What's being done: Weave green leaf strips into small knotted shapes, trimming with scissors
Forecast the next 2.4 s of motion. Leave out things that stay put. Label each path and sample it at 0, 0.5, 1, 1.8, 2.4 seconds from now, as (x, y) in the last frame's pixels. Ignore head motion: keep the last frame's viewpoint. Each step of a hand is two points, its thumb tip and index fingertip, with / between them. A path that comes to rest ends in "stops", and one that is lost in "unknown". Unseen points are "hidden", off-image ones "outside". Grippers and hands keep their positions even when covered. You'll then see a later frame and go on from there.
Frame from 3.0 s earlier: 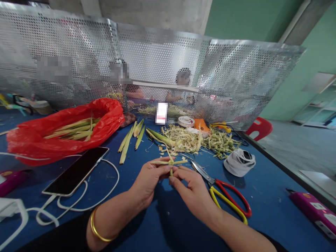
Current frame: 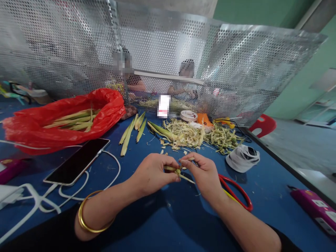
knotted green leaf strips: (178, 171) (179, 157) (181, 175) (180, 169) (176, 166)
left hand: (179, 177)/(180, 175) (178, 158)/(178, 152) (183, 177)/(185, 179) (184, 162)/(182, 175) (181, 166)/(177, 170)
right hand: (182, 161)/(182, 164) (187, 154)/(186, 154) (180, 164)/(180, 166) (188, 152)/(184, 155) (182, 163)/(182, 168)

